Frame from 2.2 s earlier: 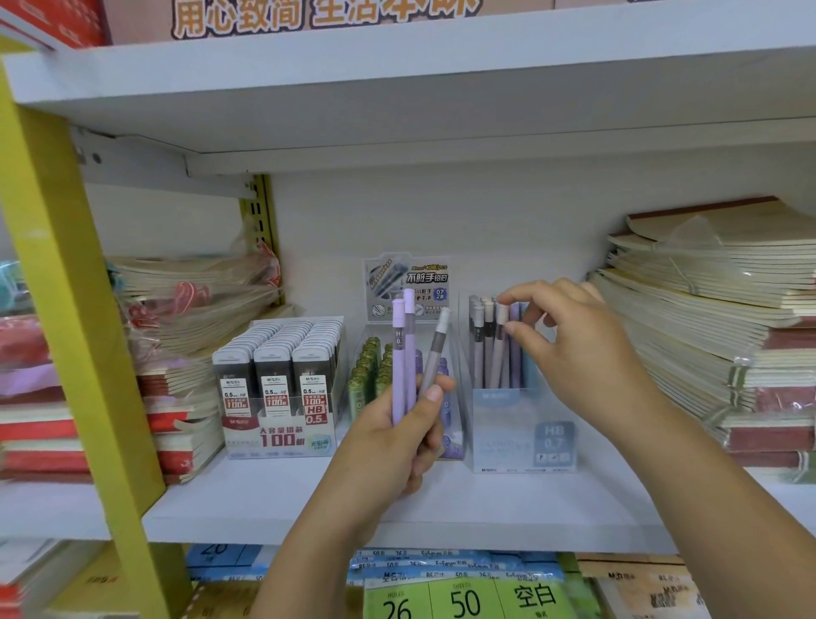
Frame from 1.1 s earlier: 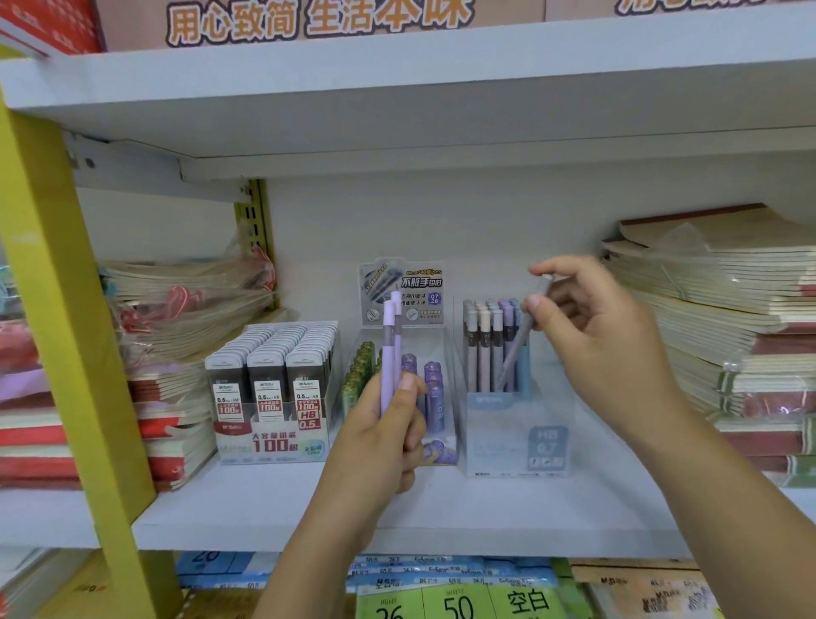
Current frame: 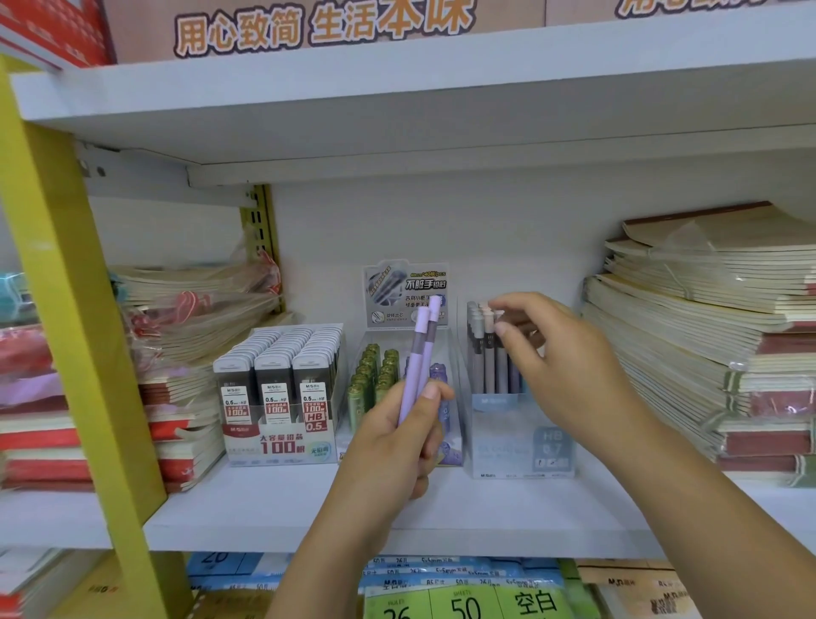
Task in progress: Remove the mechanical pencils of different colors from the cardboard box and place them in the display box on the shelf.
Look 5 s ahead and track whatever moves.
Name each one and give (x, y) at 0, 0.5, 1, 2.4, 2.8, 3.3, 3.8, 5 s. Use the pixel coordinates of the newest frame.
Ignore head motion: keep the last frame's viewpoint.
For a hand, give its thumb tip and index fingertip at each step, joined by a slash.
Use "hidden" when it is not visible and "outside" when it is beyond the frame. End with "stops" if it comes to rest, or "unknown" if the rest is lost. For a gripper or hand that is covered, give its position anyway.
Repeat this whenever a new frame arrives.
purple mechanical pencil: (428, 345) (506, 327) (534, 344) (517, 356) (517, 356) (517, 356) hidden hidden
purple mechanical pencil: (413, 368) (448, 371) (454, 369) (505, 332) (546, 337) (532, 354) (523, 362) hidden
left hand: (432, 382)/(458, 394) (463, 390)/(487, 397) (440, 387)/(472, 395) (468, 389)/(478, 360) (489, 425)/(486, 370) (489, 428)/(485, 374) (488, 429)/(484, 374) outside
right hand: (500, 324)/(485, 304) (522, 285)/(531, 247) (534, 316)/(550, 295) (529, 290)/(537, 257) (543, 312)/(556, 279) (536, 331)/(528, 303) (521, 334)/(518, 312) outside

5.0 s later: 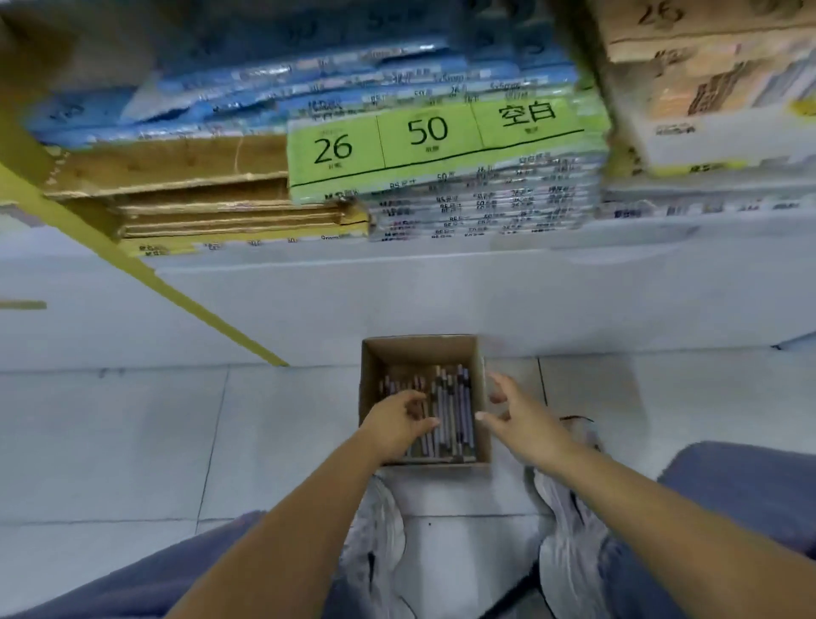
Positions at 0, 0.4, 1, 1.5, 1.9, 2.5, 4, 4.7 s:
left hand: (441, 419)/(424, 396) (439, 426)/(424, 397) (450, 415)/(440, 404) (460, 415)/(456, 410) (471, 413)/(464, 408) (445, 402)/(452, 398) unknown

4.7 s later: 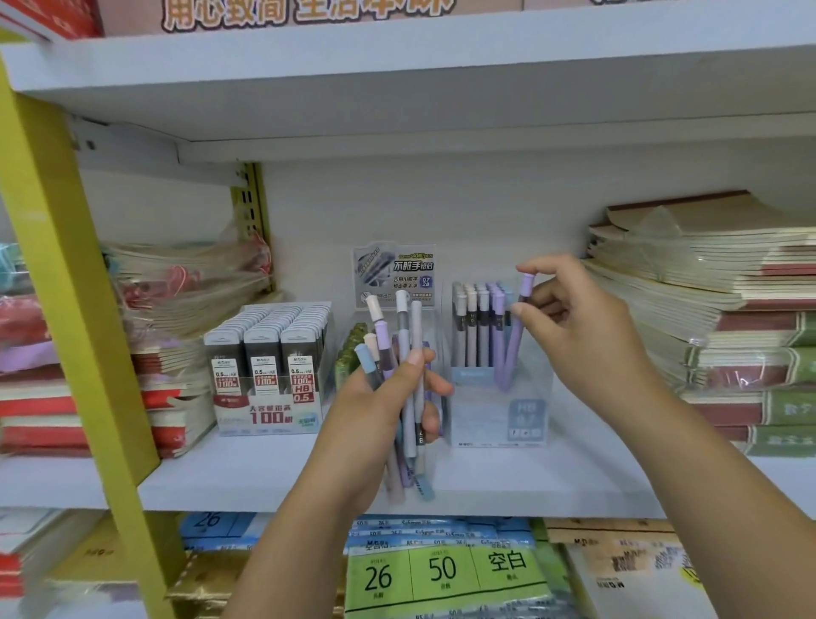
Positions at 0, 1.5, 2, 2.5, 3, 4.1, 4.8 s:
bunch of pastel mechanical pencils: (396, 383) (341, 376) (354, 384) (364, 389) (365, 389) (377, 391) (381, 397)
purple mechanical pencil: (516, 332) (499, 320) (499, 320) hidden hidden hidden hidden
gray mechanical pencil: (418, 364) (432, 382) (527, 289) (480, 324) (457, 334) hidden hidden
gray mechanical pencil: (405, 357) (350, 347) (365, 349) (379, 343) (385, 347) (505, 317) (486, 333)
pale pink mechanical pencil: (379, 325) (320, 319) (346, 327) (358, 338) (365, 340) (395, 343) (400, 353)
blue mechanical pencil: (389, 415) (345, 411) (352, 418) (361, 427) (361, 434) (374, 431) (376, 436)
pale pink mechanical pencil: hidden hidden (328, 364) (342, 374) (344, 376) (364, 375) (369, 384)
left hand: (419, 352)/(435, 359) (382, 351)/(382, 341) (383, 356)/(404, 345) (387, 357)/(402, 351) (392, 362)/(410, 353) (418, 366)/(404, 399) (411, 375)/(412, 388)
right hand: (513, 306)/(515, 275) (446, 401)/(438, 384) (534, 262)/(548, 186) (477, 316)/(480, 276) (465, 329)/(454, 294) (513, 291)/(517, 266) (480, 311)/(489, 290)

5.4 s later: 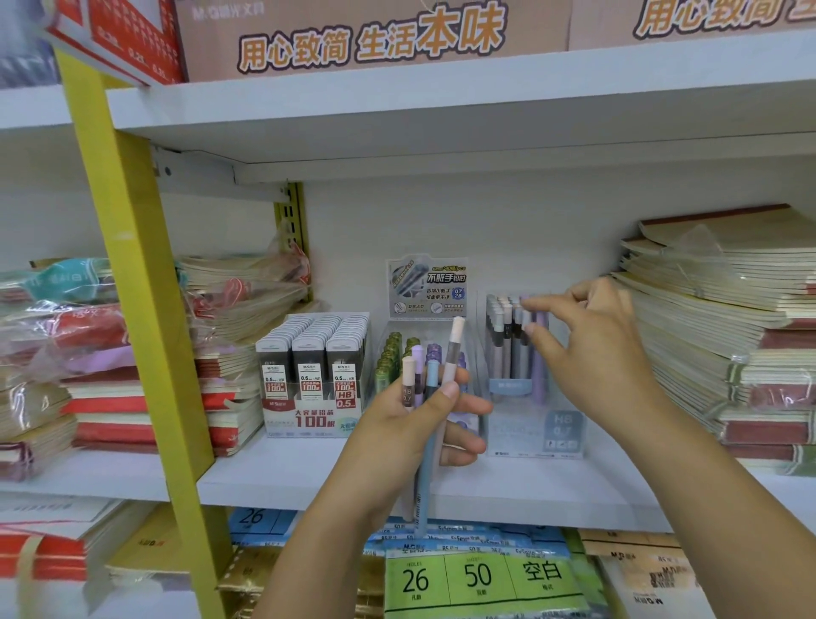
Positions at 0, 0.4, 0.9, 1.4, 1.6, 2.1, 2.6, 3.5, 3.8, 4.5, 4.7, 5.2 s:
bunch of pastel mechanical pencils: (426, 408) (440, 423) (420, 420) (420, 421) (419, 423) (444, 423) (437, 412) (439, 401) (443, 399) hidden hidden hidden
pale pink mechanical pencil: (447, 376) (482, 358) (530, 340) (510, 345) (508, 348) hidden hidden hidden hidden hidden hidden hidden
blue mechanical pencil: (427, 444) (454, 441) (431, 440) (429, 439) (434, 432) (476, 424) (584, 295) (557, 352) (556, 346) (556, 346) (556, 346) hidden
purple mechanical pencil: hidden hidden (421, 362) (417, 363) (417, 367) (448, 410) (437, 393) (450, 376) (456, 367) (582, 299) (577, 326) (557, 355)
pale pink mechanical pencil: (408, 402) (430, 410) (414, 420) (409, 421) (408, 423) (438, 423) (435, 412) (429, 413) (434, 418) (437, 420) (442, 424) (446, 405)
left hand: (456, 385)/(468, 379) (477, 379)/(498, 369) (445, 369)/(467, 369) (442, 375)/(449, 381) (445, 373)/(463, 375) (484, 378)/(506, 377) (476, 383)/(483, 381) (456, 374)/(482, 367) (462, 371)/(492, 372) (463, 374)/(490, 375) (465, 385)/(474, 391) (467, 373)/(491, 366)
right hand: (530, 322)/(522, 297) (483, 328)/(478, 293) (533, 316)/(529, 297) (523, 326)/(513, 302) (525, 326)/(514, 298) (487, 342)/(478, 340) (604, 257)/(620, 235) (557, 330)/(550, 304) (564, 313)/(558, 283) (625, 255)/(637, 230) (593, 286)/(590, 264) (557, 321)/(567, 301)

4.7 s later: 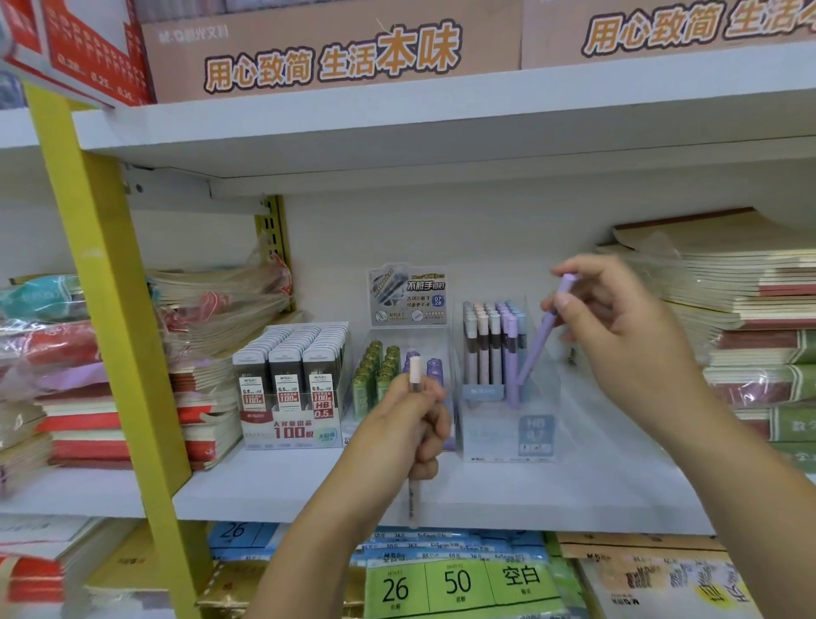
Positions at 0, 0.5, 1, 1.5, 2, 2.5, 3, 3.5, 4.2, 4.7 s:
purple mechanical pencil: (543, 332) (528, 360) (520, 368) (515, 375) stops
pale pink mechanical pencil: (414, 431) (418, 412) (428, 405) (473, 367) (504, 353) (496, 355) (496, 352) hidden hidden hidden
left hand: (437, 392)/(446, 398) (438, 380)/(461, 373) (434, 381)/(460, 386) (475, 378)/(493, 380) (472, 421)/(471, 364) (469, 427)/(470, 371) (468, 429)/(465, 363) outside outside outside
right hand: (555, 292)/(549, 271) (525, 327)/(532, 307) (515, 344)/(511, 326) (476, 337)/(465, 328) (501, 337)/(494, 330) (503, 330)/(497, 318) (516, 333)/(499, 294) outside outside outside

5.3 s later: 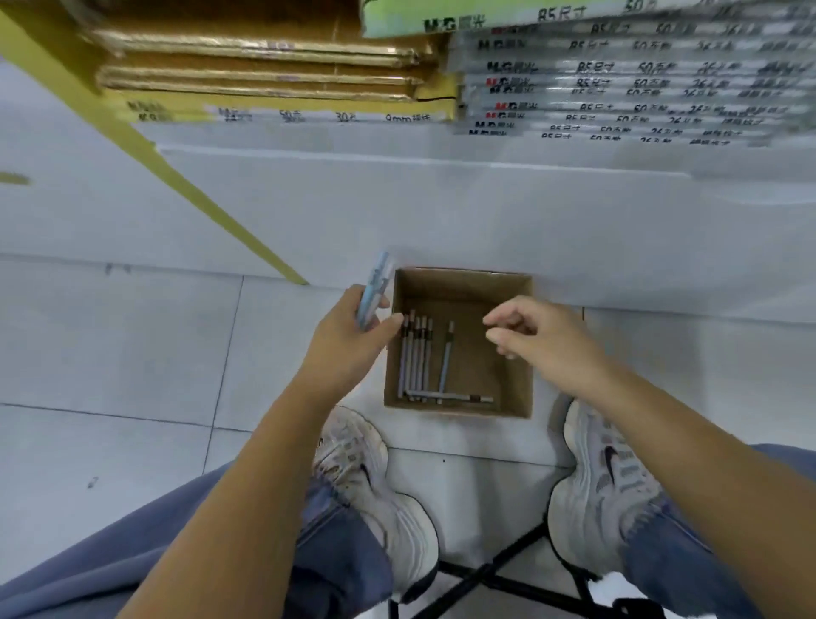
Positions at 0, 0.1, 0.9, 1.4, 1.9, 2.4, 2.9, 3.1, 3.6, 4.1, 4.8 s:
bunch of blue and pink mechanical pencils: (374, 294) (364, 323) (360, 346) (360, 346) (363, 345) (388, 305) hidden hidden hidden hidden hidden
bunch of blue and gray mechanical pencils: (427, 357) (427, 357) (442, 362) (432, 361) (432, 361) (456, 314) hidden hidden hidden hidden hidden
left hand: (396, 311)/(387, 307) (395, 343)/(380, 332) (392, 359)/(385, 354) (392, 359)/(386, 352) (393, 359)/(386, 349) (398, 308)/(415, 329) unknown
right hand: (487, 332)/(484, 325) (447, 354)/(439, 349) (441, 355)/(444, 355) (427, 359)/(433, 352) (423, 351)/(427, 346) (440, 305)/(437, 294) unknown

